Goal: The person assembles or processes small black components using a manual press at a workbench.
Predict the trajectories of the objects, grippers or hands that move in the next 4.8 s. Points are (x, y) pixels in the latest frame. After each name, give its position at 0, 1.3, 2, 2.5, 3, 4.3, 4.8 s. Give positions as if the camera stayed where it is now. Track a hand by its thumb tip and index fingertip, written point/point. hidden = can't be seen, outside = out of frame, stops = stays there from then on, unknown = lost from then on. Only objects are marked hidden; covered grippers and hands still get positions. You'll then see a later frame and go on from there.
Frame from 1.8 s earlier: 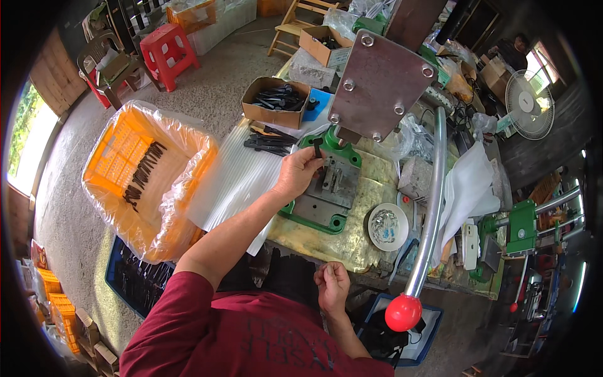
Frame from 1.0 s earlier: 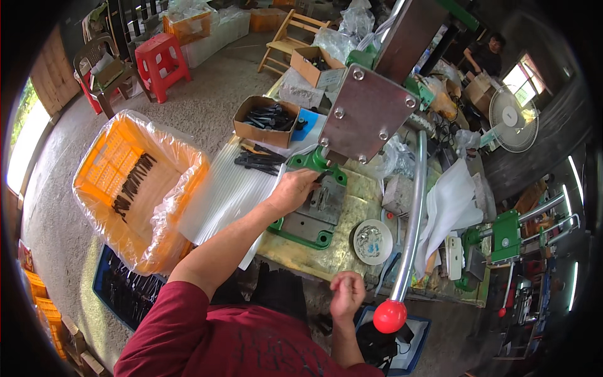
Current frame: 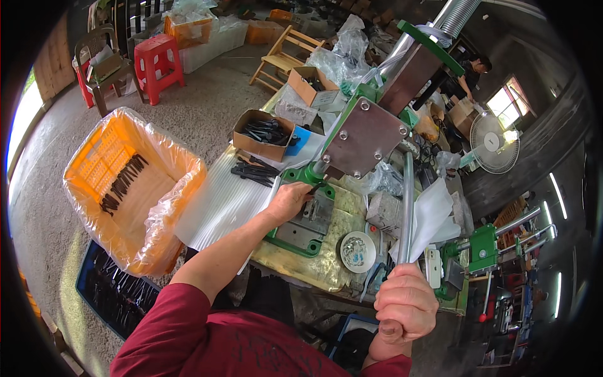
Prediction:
steel press lever with red ball knob: (407, 226) (382, 218) (397, 218) (394, 217) (394, 222) (386, 214) (393, 225)
slim black plastic part: (312, 190) (318, 191) (317, 189) (317, 192) (235, 201) (231, 215) (231, 215)
left hand: (311, 196)/(310, 192) (312, 198)/(314, 190) (316, 197)/(315, 190) (315, 200)/(314, 192) (232, 205)/(230, 202) (247, 177)/(251, 172) (246, 182)/(248, 178)
right hand: (374, 329)/(383, 310) (329, 267)/(338, 275) (352, 299)/(362, 299) (353, 302)/(363, 299) (361, 311)/(367, 299) (385, 318)/(378, 307) (411, 330)/(393, 307)

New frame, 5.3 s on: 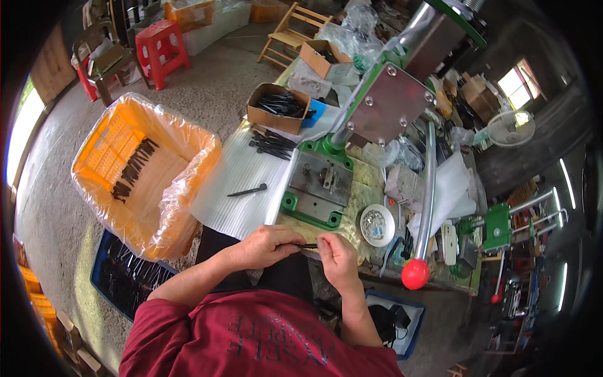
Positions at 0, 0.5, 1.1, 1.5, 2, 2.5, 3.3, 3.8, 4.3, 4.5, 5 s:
slim black plastic part: (301, 246) (302, 238) (291, 237) (292, 238) (293, 240) (296, 239) (295, 228) (293, 229) (293, 229) (290, 226) (286, 171)
left hand: (295, 249)/(302, 239) (309, 245)/(312, 240) (299, 243)/(302, 245) (300, 245)/(302, 247) (302, 249)/(304, 250) (304, 248)/(308, 249) (302, 235)/(308, 234) (302, 237)/(307, 236) (303, 238)/(308, 237) (302, 232)/(306, 231) (296, 176)/(299, 180)
right hand: (323, 240)/(325, 237) (324, 246)/(319, 247) (385, 225)/(386, 223) (381, 225)/(382, 224) (384, 227)/(385, 226) (376, 229)/(380, 226) (321, 248)/(330, 242) (318, 250)/(326, 243) (318, 246)/(327, 240) (317, 240)/(327, 234) (324, 240)/(327, 236)

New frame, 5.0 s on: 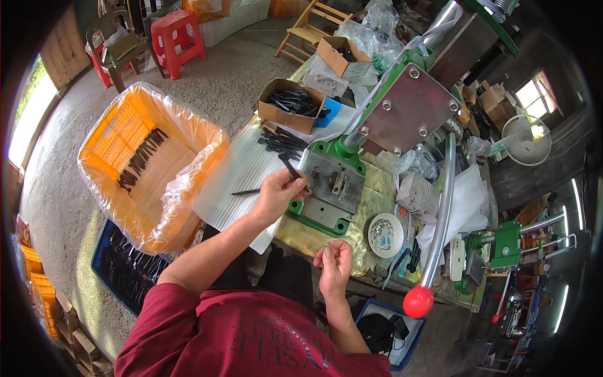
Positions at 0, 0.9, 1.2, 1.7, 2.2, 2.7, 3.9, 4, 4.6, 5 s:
steel press lever with red ball knob: (444, 217) (444, 217) (444, 217) (444, 217) (452, 208) (422, 197) (415, 197) (414, 196) (438, 204) (445, 217)
slim black plastic part: (294, 172) (337, 159) (339, 161) (344, 166) (344, 168) (348, 168) (348, 165) (347, 165) (327, 157) (256, 173)
left hand: (304, 179)/(306, 182) (335, 168)/(335, 165) (336, 169)/(335, 167) (335, 172)/(339, 167) (339, 173)/(340, 168) (342, 174)/(337, 170) (342, 172)/(338, 169) (341, 173)/(337, 169) (323, 166)/(318, 162) (256, 180)/(253, 175)

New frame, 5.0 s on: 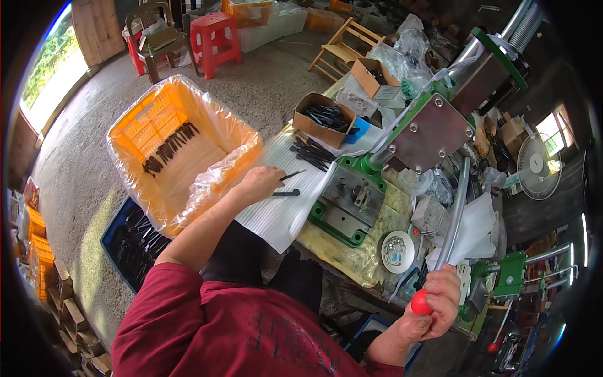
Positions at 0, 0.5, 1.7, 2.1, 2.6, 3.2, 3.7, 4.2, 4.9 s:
slim black plastic part: (287, 176) (281, 190) stops
slim black plastic part: hidden hidden hidden (315, 174) (313, 242) (317, 248) (308, 232) (309, 241) (308, 243)
left hand: (283, 184)/(280, 179) (276, 195)/(275, 188) (307, 150)/(308, 148) (308, 174)/(308, 169) (312, 249)/(318, 240) (320, 253)/(327, 249) (314, 241)/(317, 243) (313, 249)/(316, 251) (313, 251)/(314, 255)
right hand: (418, 321)/(430, 296) (441, 315)/(449, 296) (383, 265)/(384, 259) (364, 264)/(365, 260) (335, 251)/(334, 251) (336, 258)/(327, 261) (356, 262)/(352, 261) (403, 252)/(404, 250) (398, 252)/(400, 251)

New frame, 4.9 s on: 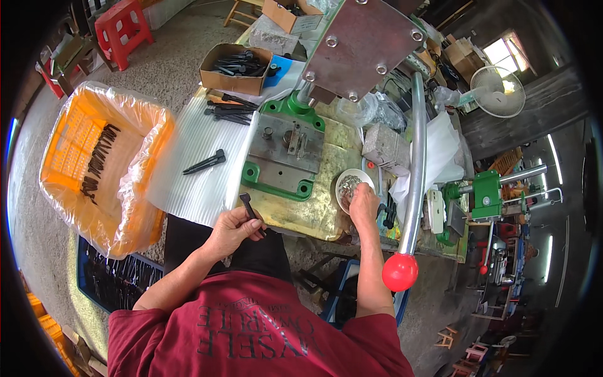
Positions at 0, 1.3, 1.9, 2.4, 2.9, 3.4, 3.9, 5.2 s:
slim black plastic part: (252, 212) (281, 216) (273, 214) (266, 210) (251, 201) (251, 201) (255, 203) (283, 118)
left hand: (259, 220)/(262, 223) (285, 223)/(280, 220) (278, 223)/(275, 220) (274, 220)/(272, 218) (256, 203)/(265, 205) (256, 203)/(263, 205) (262, 209)/(268, 209) (289, 126)/(288, 125)
right hand: (358, 191)/(360, 189) (295, 212)/(293, 219) (286, 218)/(283, 223) (280, 221)/(277, 225) (283, 222)/(282, 227) (280, 223)/(278, 229) (281, 220)/(279, 225) (298, 221)/(294, 224)

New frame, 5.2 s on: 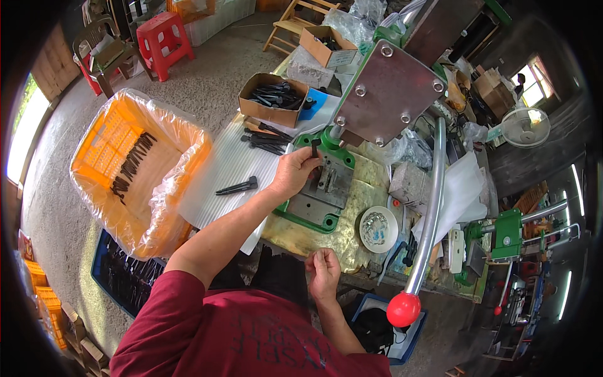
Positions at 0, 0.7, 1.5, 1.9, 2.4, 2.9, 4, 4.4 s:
steel press lever with red ball knob: (432, 215) (432, 215) (436, 209) (409, 195) (427, 205) (407, 187) (436, 204) (436, 204)
slim black plastic part: (315, 153) (324, 159) (330, 161) (334, 160) (329, 160) (332, 158) (269, 159) (244, 174)
left hand: (320, 161)/(320, 159) (324, 164)/(321, 160) (328, 165)/(325, 160) (329, 167)/(329, 159) (328, 166)/(327, 159) (330, 166)/(329, 160) (274, 159)/(277, 163) (239, 183)/(238, 177)
right hand: (319, 252)/(315, 254) (330, 254)/(326, 255) (383, 347)/(396, 314) (338, 254)/(349, 258) (373, 304)/(384, 300) (340, 249)/(350, 256) (378, 268)/(368, 265) (349, 264)/(341, 263)

